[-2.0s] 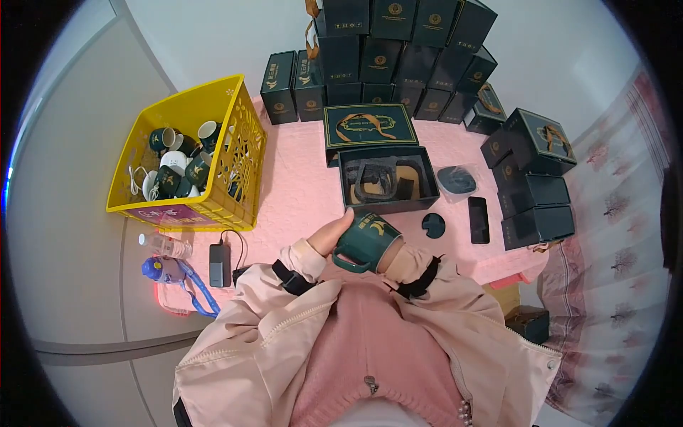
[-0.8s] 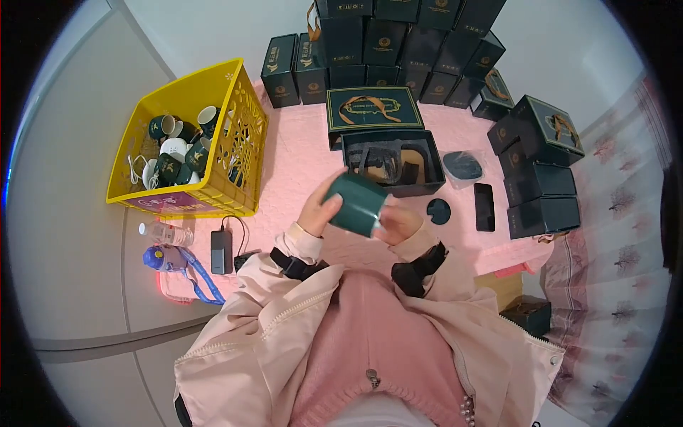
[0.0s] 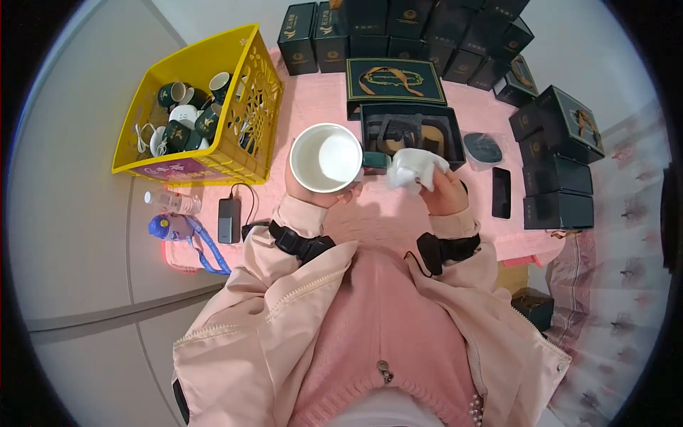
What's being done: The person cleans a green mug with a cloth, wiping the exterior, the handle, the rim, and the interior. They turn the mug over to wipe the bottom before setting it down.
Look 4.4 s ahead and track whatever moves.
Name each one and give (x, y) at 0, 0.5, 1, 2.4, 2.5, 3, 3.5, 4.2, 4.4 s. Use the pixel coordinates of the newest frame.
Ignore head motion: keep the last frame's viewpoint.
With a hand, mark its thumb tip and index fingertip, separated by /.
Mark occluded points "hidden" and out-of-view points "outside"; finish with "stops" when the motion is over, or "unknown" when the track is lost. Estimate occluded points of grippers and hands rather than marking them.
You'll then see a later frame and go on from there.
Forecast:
green mug with gold logo: (327, 159) (320, 178) (349, 175) (372, 173) (368, 176) (385, 173) (367, 162) (369, 162) (372, 161)
white cloth: (413, 170) (415, 178) (419, 176) (383, 180) (381, 187) (413, 170) (410, 149) (396, 167) (393, 177)
left hand: (296, 139)/(347, 136) (290, 150)/(347, 150) (303, 143)/(343, 137) (349, 150)/(363, 150) (345, 148)/(370, 160) (352, 158)/(377, 158) (364, 178)/(354, 149) (345, 161)/(352, 143) (338, 149)/(370, 145)
right hand: (435, 167)/(421, 156) (442, 165)/(424, 158) (445, 165)/(429, 159) (372, 185)/(374, 176) (372, 190)/(377, 178) (415, 164)/(401, 165) (381, 182)/(374, 162) (398, 166)/(399, 148) (400, 173)/(397, 154)

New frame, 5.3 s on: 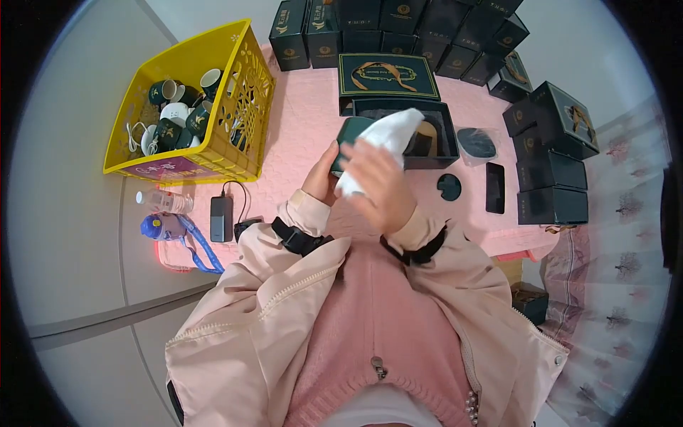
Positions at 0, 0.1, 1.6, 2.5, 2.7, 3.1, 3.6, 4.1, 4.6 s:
green mug with gold logo: (357, 141) (354, 145) (338, 143) (338, 140) (342, 138) (365, 162) (363, 159) (344, 148) (360, 145)
white cloth: (385, 141) (381, 144) (401, 170) (383, 174) (384, 170) (401, 182) (413, 177) (370, 151) (357, 151)
left hand: (332, 146)/(353, 146) (328, 149)/(349, 147) (298, 137)/(345, 134) (300, 142)/(349, 137) (303, 142)/(352, 135) (338, 164)/(348, 141) (333, 150)/(366, 157) (313, 144)/(354, 147) (331, 153)/(353, 150)
right hand: (366, 178)/(353, 155) (364, 179)/(349, 158) (414, 160)/(409, 147) (398, 170)/(381, 147) (394, 155)/(387, 135) (413, 151)/(397, 149) (422, 142)/(402, 146) (374, 178)/(360, 154) (350, 185)/(341, 167)

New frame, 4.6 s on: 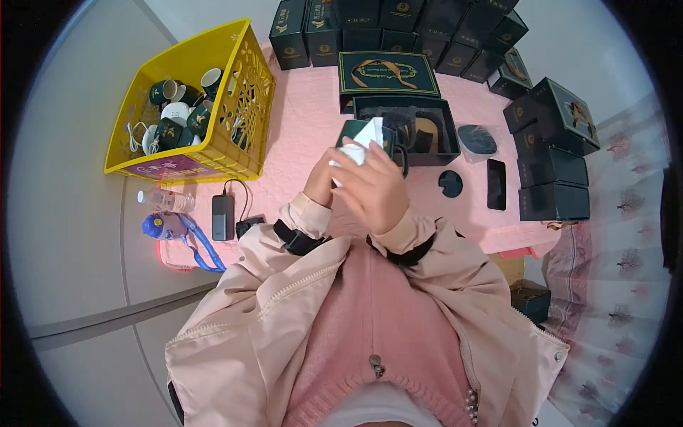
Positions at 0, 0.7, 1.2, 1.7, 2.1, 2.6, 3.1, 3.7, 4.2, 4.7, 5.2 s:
green mug with gold logo: (361, 141) (348, 135) (339, 130) (363, 148) (371, 162) (365, 158) (360, 160) (340, 144) (342, 138) (369, 155) (368, 169)
white cloth: (359, 146) (361, 148) (380, 139) (405, 149) (406, 151) (398, 158) (395, 150) (369, 131) (377, 133) (407, 153) (392, 159)
left hand: (332, 149)/(354, 146) (317, 138)/(354, 135) (305, 136)/(352, 137) (327, 138)/(379, 150) (329, 140)/(368, 141) (342, 151)/(362, 146) (332, 158)/(351, 139) (313, 141)/(347, 128) (307, 136)/(349, 124) (335, 140)/(375, 140) (335, 146)/(358, 143)
right hand: (352, 180)/(342, 162) (362, 166)/(351, 150) (382, 162)/(376, 150) (407, 143)/(406, 121) (411, 148)/(403, 125) (399, 151)/(406, 144) (398, 145)/(405, 136) (367, 177)/(362, 155) (374, 166)/(368, 140) (411, 136)/(407, 117) (390, 140)/(386, 129)

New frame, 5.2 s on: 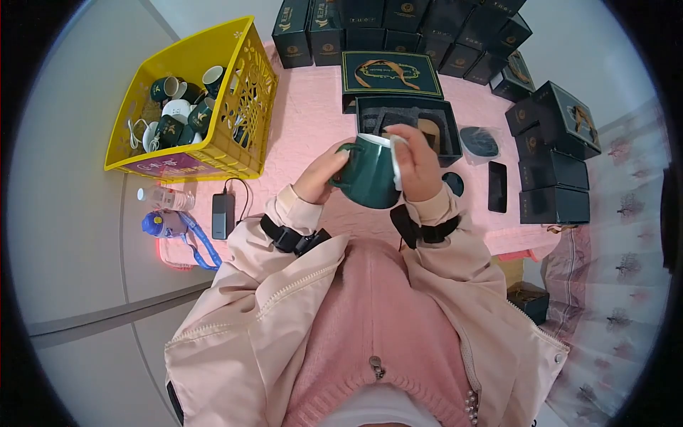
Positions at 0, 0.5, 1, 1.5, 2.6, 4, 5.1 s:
green mug with gold logo: (371, 171) (374, 173) (361, 163) (362, 157) (366, 152) (351, 152) (369, 161)
white cloth: (396, 161) (403, 153) (378, 157) (396, 151) (398, 141) (376, 144) (405, 158)
left hand: (338, 146)/(361, 144) (338, 159)/(355, 143) (334, 155)/(348, 138) (302, 142)/(348, 137) (311, 140)/(368, 141) (339, 154)/(360, 156) (328, 143)/(370, 142)
right hand: (395, 142)/(391, 131) (404, 138)/(397, 125) (383, 151)/(394, 125) (389, 150)/(383, 125) (402, 144)/(385, 134) (374, 168)/(378, 138) (414, 138)/(407, 134)

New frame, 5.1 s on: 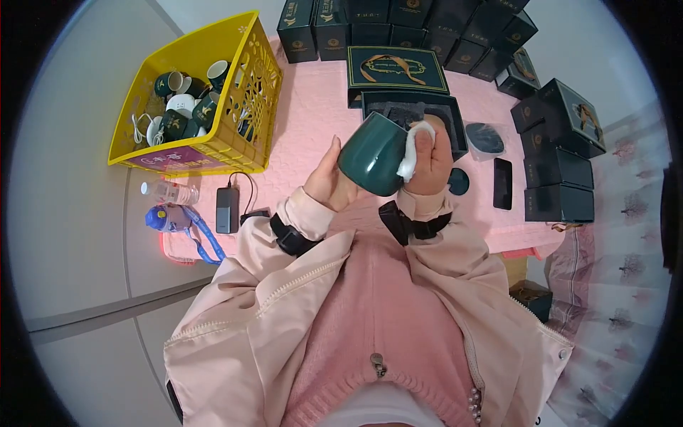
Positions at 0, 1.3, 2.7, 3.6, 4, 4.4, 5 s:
green mug with gold logo: (376, 154) (354, 156) (319, 179) (368, 185) (387, 160) (383, 163) (376, 165)
white cloth: (412, 151) (414, 132) (417, 136) hidden hidden hidden hidden
left hand: (334, 135)/(377, 135) (309, 135)/(348, 128) (302, 140)/(347, 139) (363, 176)/(368, 143) (347, 141)/(374, 142) (345, 146)/(372, 124) (355, 133)/(376, 139)
right hand: (422, 131)/(414, 127) (432, 124)/(422, 110) (431, 147)/(435, 135) (355, 193)/(339, 178) (363, 170)/(356, 152) (373, 171)/(365, 155) (377, 172)/(371, 158)

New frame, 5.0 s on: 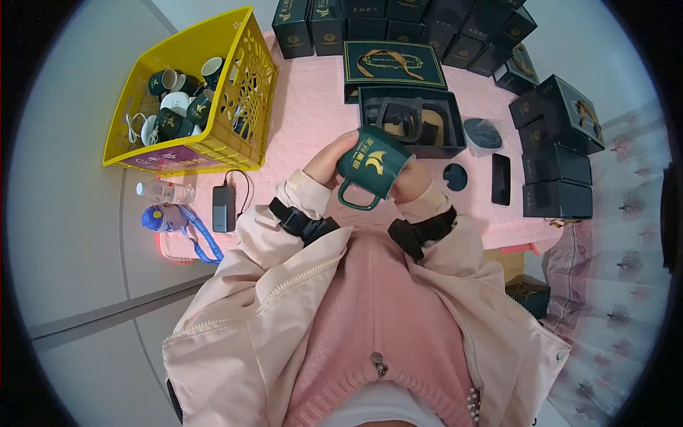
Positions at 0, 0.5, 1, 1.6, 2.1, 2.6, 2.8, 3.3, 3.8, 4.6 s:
green mug with gold logo: (375, 162) (345, 137) (367, 152) (373, 155) (369, 158) (368, 155) (362, 147) (362, 145) (367, 163) (352, 134)
white cloth: hidden (409, 136) (403, 149) (399, 149) (402, 148) (416, 142) (402, 162) (396, 139) (381, 168) (392, 172)
left hand: (353, 130)/(375, 136) (310, 130)/(359, 142) (335, 133)/(371, 134) (351, 162)/(357, 134) (344, 162)/(355, 133) (329, 154)/(358, 133) (326, 144)/(357, 129) (331, 142)/(356, 129) (337, 142)/(374, 144) (310, 134)/(350, 121)
right hand: (375, 170)/(369, 155) (414, 148)/(410, 129) (394, 156)/(400, 138) (391, 150)/(399, 129) (396, 150)/(399, 129) (412, 150)/(417, 126) (398, 166)/(398, 147) (410, 162)/(418, 129) (390, 193)/(389, 145) (402, 168)/(409, 148)

